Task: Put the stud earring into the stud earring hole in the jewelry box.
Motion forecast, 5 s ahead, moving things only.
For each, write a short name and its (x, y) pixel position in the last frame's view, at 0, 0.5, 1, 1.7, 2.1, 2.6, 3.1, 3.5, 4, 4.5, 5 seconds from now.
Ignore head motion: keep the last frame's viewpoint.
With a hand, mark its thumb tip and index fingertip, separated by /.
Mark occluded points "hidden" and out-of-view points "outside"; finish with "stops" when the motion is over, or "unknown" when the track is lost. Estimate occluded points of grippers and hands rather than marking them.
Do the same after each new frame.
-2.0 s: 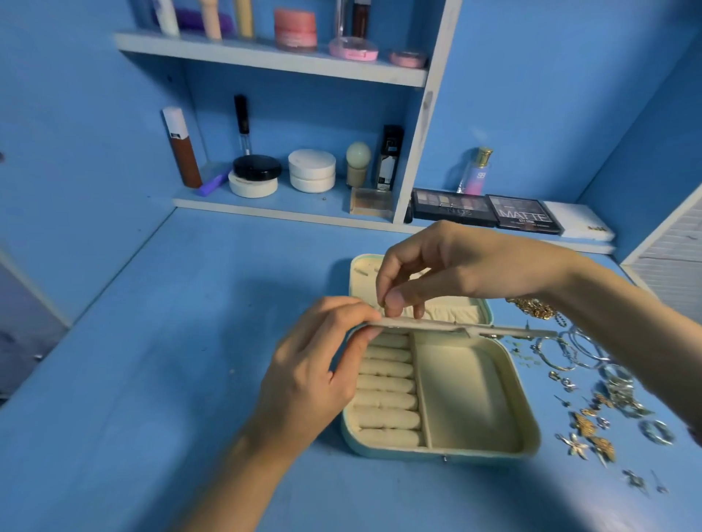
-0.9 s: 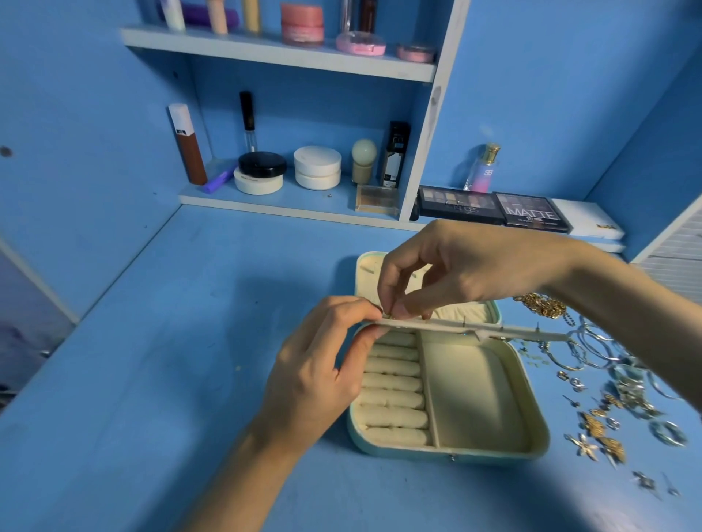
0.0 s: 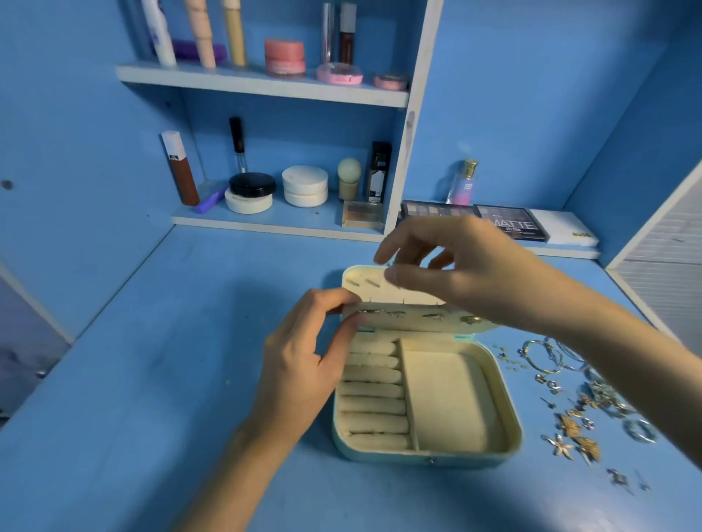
cream perforated earring panel of the jewelry box: (422, 316) (423, 286) (416, 287) (419, 290) (417, 288) (425, 279) (425, 274) (428, 274) (424, 277) (419, 289) (419, 289)
gold flower-shaped stud earring: (559, 445) (559, 445) (559, 445) (563, 440) (475, 381) (372, 312) (362, 289) (365, 281) stops
left hand: (358, 309)/(351, 296) (367, 264)/(356, 241) (363, 274)/(356, 241) (367, 275)/(360, 244) (361, 277)/(358, 240) (348, 279)/(359, 244) (350, 279)/(361, 242) (357, 282)/(363, 242) (364, 279)/(357, 242) (365, 281)/(358, 249) (365, 282)/(355, 249)
right hand: (378, 272)/(374, 271) (473, 321)/(459, 325) (552, 384)/(543, 392) (557, 434)/(553, 438) (481, 369)/(473, 365) (379, 315)/(373, 316) (366, 288)/(361, 291) (369, 282)/(370, 282) (381, 291)/(372, 285) (478, 312)/(465, 313) (505, 359)/(491, 358)

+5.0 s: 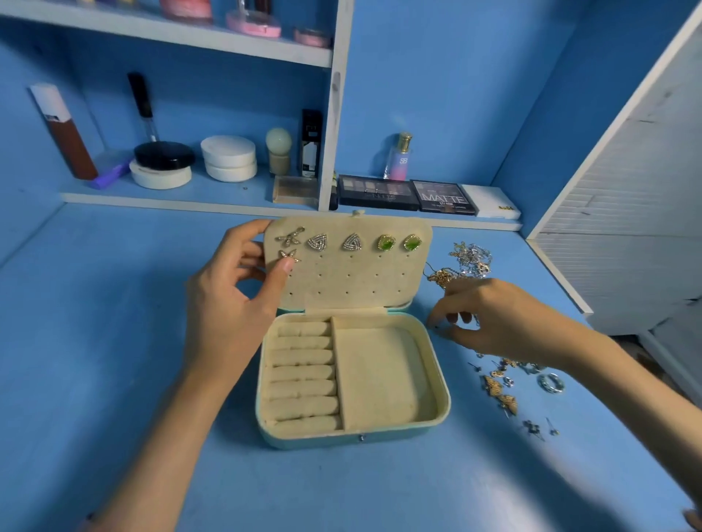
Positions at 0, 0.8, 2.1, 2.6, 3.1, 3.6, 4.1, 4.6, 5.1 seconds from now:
tiny earring back: hidden hidden hidden hidden hidden hidden hidden (439, 349) (453, 337)
right hand: (437, 329)/(423, 329) (434, 330)/(426, 330) (450, 322)/(433, 327) (454, 316)/(432, 324) (432, 325)/(423, 327) (422, 325)/(417, 327) (440, 351)/(434, 353) (443, 349)/(439, 354) (460, 342)/(458, 347)

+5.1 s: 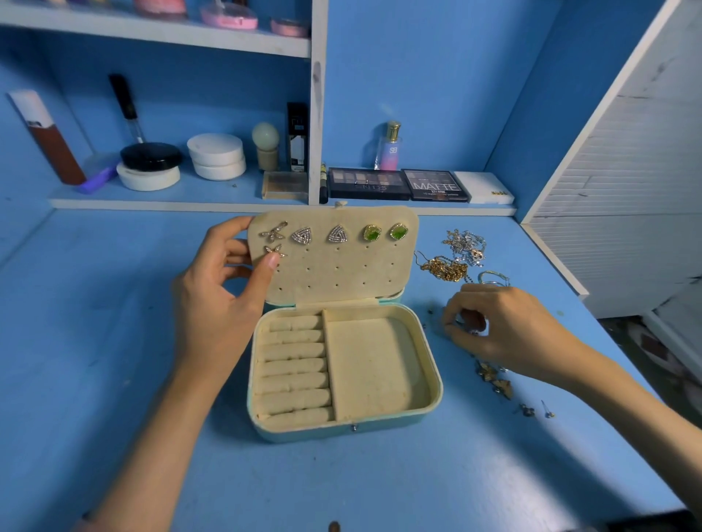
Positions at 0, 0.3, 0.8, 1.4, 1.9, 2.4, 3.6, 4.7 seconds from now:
cream perforated earring panel of the jewelry box: (333, 256) (333, 255) (342, 277) (340, 315) (336, 316) (338, 318) (337, 312) (331, 259)
gold flower-shaped stud earring: (273, 251) (273, 252) (276, 280) hidden hidden hidden hidden (275, 257)
tiny earring back: (445, 325) (448, 307) (386, 300) (288, 289) (277, 303) (277, 312) hidden hidden
left hand: (276, 254)/(257, 219) (276, 254)/(258, 219) (276, 287)/(261, 269) (253, 324)/(258, 312) (255, 320)/(259, 313) (256, 317)/(257, 311) (255, 315)/(257, 310) (272, 256)/(258, 249)
right hand: (453, 330)/(451, 335) (453, 307)/(453, 312) (434, 255)/(433, 261) (294, 292)/(289, 294) (279, 305)/(277, 309) (274, 310)/(270, 314) (280, 274)/(282, 281) (342, 207)/(344, 212)

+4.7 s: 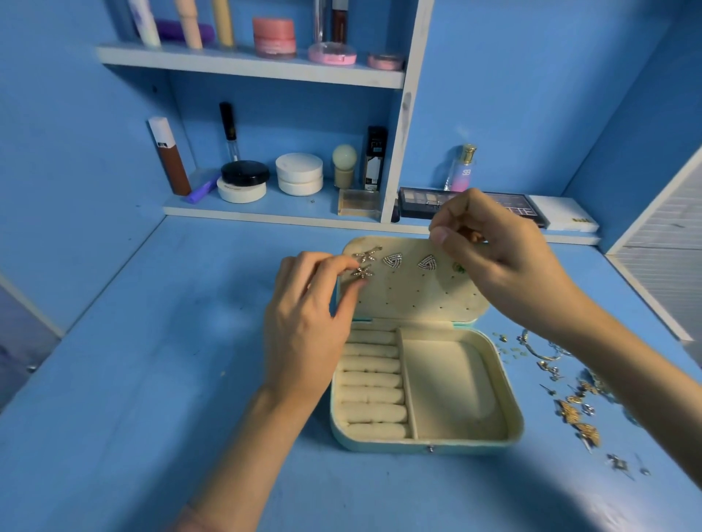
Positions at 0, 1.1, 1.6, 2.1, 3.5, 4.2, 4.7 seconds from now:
cream perforated earring panel of the jewelry box: (417, 280) (416, 285) (430, 307) (430, 334) (420, 334) (422, 333) (434, 332)
gold flower-shaped stud earring: (362, 273) (451, 374) (444, 369) stops
left hand: (358, 272)/(346, 264) (455, 371)/(448, 371) (391, 295)/(377, 282) (364, 323)/(359, 321) (368, 321)/(338, 335) (370, 319)/(343, 325) (384, 327)/(371, 318)
right hand: (432, 231)/(434, 236) (437, 239)/(439, 244) (462, 280)/(464, 287) (410, 303)/(415, 310) (384, 307)/(387, 313) (385, 300)/(391, 308) (421, 298)/(418, 300)

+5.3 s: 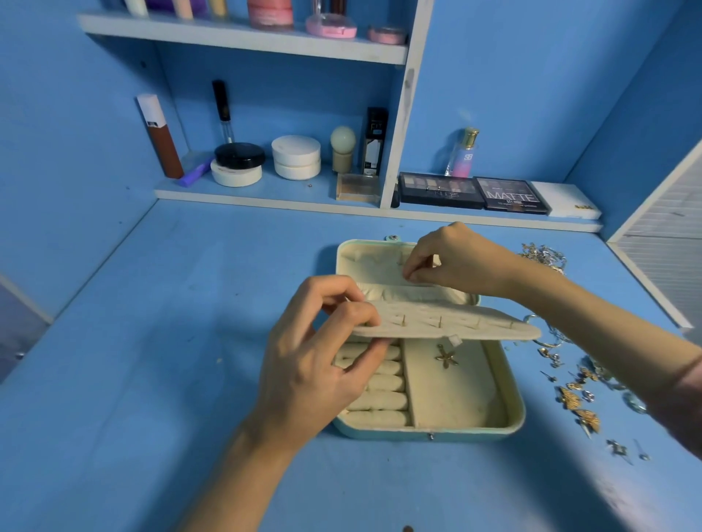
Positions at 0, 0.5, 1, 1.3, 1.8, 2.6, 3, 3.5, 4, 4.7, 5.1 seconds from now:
tiny earring back: hidden hidden hidden hidden hidden hidden hidden (407, 297) (408, 314) (408, 307) (408, 307)
left hand: (383, 317)/(368, 313) (377, 315)/(372, 318) (373, 316)/(373, 316) (374, 314)/(373, 319) (369, 310)/(372, 314) (374, 311)/(369, 311) (370, 310)/(368, 311) stops
right hand: (416, 274)/(405, 277) (405, 323)/(390, 322) (400, 317)/(407, 328) (401, 314)/(401, 319) (403, 308)/(407, 315) (421, 270)/(409, 267) (407, 279)/(401, 280) (410, 301)/(410, 305) (413, 314)/(400, 319) (407, 312)/(404, 309) (416, 314)/(412, 308)

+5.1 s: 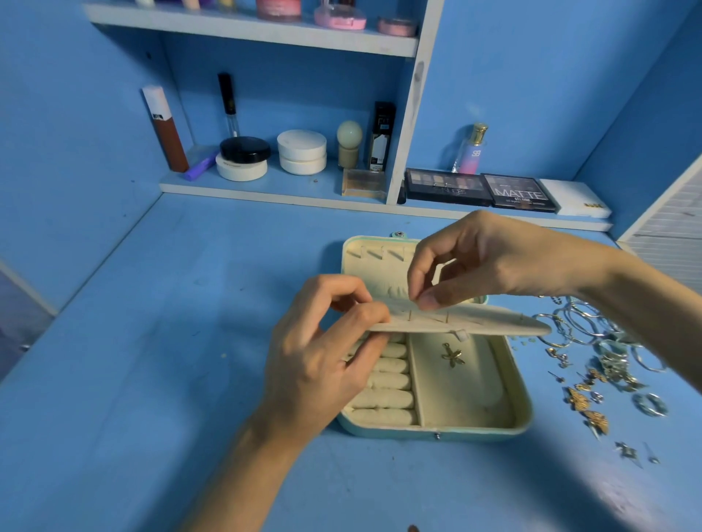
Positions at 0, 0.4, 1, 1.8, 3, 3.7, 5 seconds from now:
cream perforated earring panel of the jewelry box: (450, 319) (450, 321) (452, 321) (452, 322) (439, 273) (436, 263) (436, 260)
gold flower-shaped stud earring: (452, 354) (452, 354) (452, 354) (452, 354) (457, 355) (454, 337) (367, 263)
left hand: (377, 304)/(378, 308) (375, 306)/(378, 309) (374, 306)/(378, 312) (370, 305)/(376, 310) (399, 256)/(378, 237) (374, 240)/(361, 199) (349, 263)/(362, 205)
right hand: (424, 312)/(420, 305) (417, 313)/(412, 312) (410, 313)/(402, 317) (413, 310)/(403, 318) (457, 363)/(448, 355) (459, 340)/(457, 341) (373, 264)/(368, 261)

